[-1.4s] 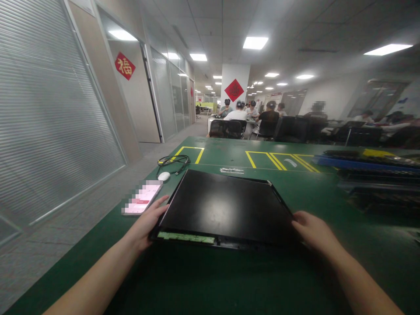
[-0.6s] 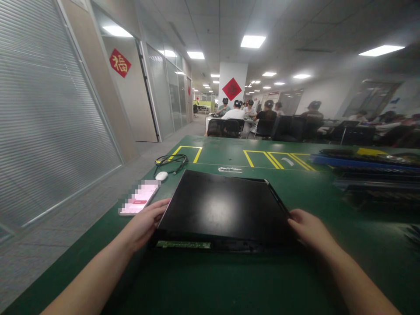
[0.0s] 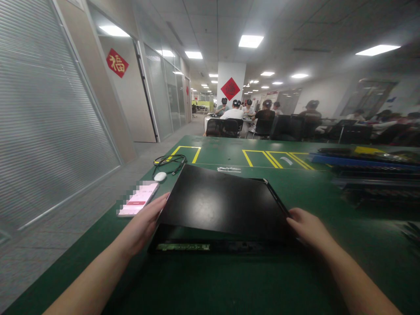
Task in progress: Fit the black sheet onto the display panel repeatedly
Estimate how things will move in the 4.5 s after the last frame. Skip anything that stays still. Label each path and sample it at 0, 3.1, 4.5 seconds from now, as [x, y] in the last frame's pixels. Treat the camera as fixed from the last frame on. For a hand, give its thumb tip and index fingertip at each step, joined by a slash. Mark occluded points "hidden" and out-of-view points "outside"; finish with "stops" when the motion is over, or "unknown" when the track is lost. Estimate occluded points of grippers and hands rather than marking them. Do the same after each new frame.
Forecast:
black sheet: [224, 201] hidden [312, 196]
left hand: [169, 199]/[176, 193] [181, 226]/[186, 214] [182, 226]/[187, 214]

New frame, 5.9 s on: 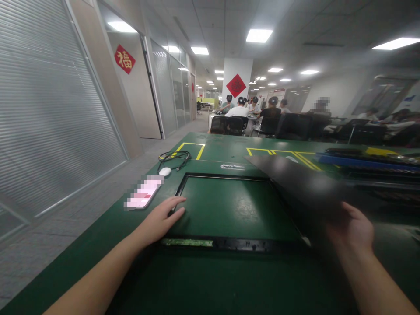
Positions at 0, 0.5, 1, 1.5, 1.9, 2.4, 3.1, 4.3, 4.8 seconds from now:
black sheet: hidden [259, 197] [228, 198] [213, 192] [219, 194] [225, 197] [227, 199] stops
left hand: [185, 209]/[187, 200] [167, 191]/[184, 189] [159, 194]/[166, 181] [152, 190]/[159, 178] [165, 195]/[172, 180] [173, 200]/[179, 185] [177, 202]/[181, 187] [179, 205]/[184, 191] [179, 204]/[184, 191]

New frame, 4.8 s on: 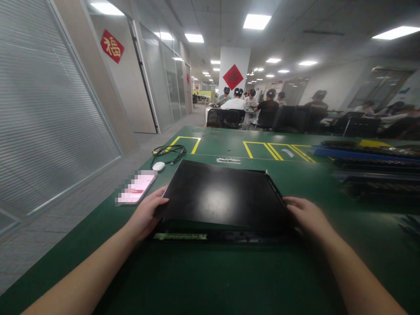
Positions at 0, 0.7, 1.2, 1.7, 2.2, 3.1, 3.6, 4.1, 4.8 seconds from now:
left hand: [172, 199]/[178, 185] [172, 197]/[174, 183] [172, 198]/[173, 185] [173, 203]/[174, 192] [173, 206]/[174, 195] [176, 215]/[178, 201] [171, 201]/[173, 194] [175, 211]/[178, 195] [162, 208]/[177, 203]
right hand: [288, 205]/[282, 200] [291, 215]/[279, 205] stops

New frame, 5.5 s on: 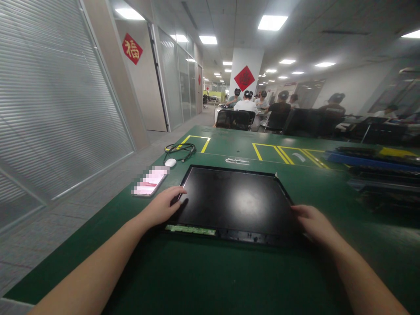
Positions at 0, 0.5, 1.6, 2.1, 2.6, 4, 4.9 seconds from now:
left hand: [181, 202]/[188, 195] [183, 222]/[193, 203] [187, 206]/[188, 193] [177, 200]/[179, 196] unknown

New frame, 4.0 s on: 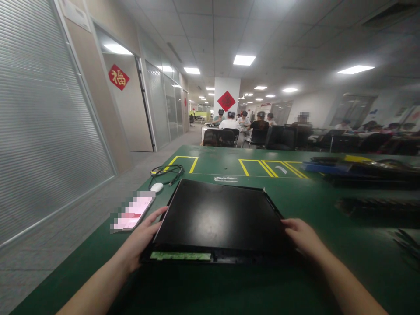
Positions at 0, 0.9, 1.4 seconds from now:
left hand: [175, 222]/[169, 208] [167, 229]/[172, 208] [173, 220]/[173, 206]

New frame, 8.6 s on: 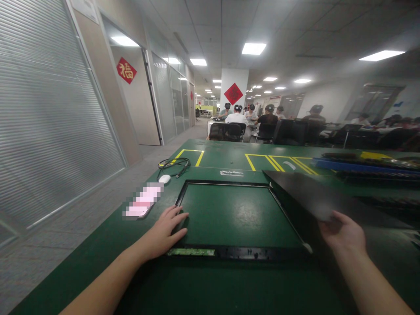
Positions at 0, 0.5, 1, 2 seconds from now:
black sheet: hidden hidden [257, 202] [219, 200]
left hand: [185, 229]/[189, 215] [183, 216]/[185, 206] [169, 199]/[185, 198] [161, 202]/[168, 189]

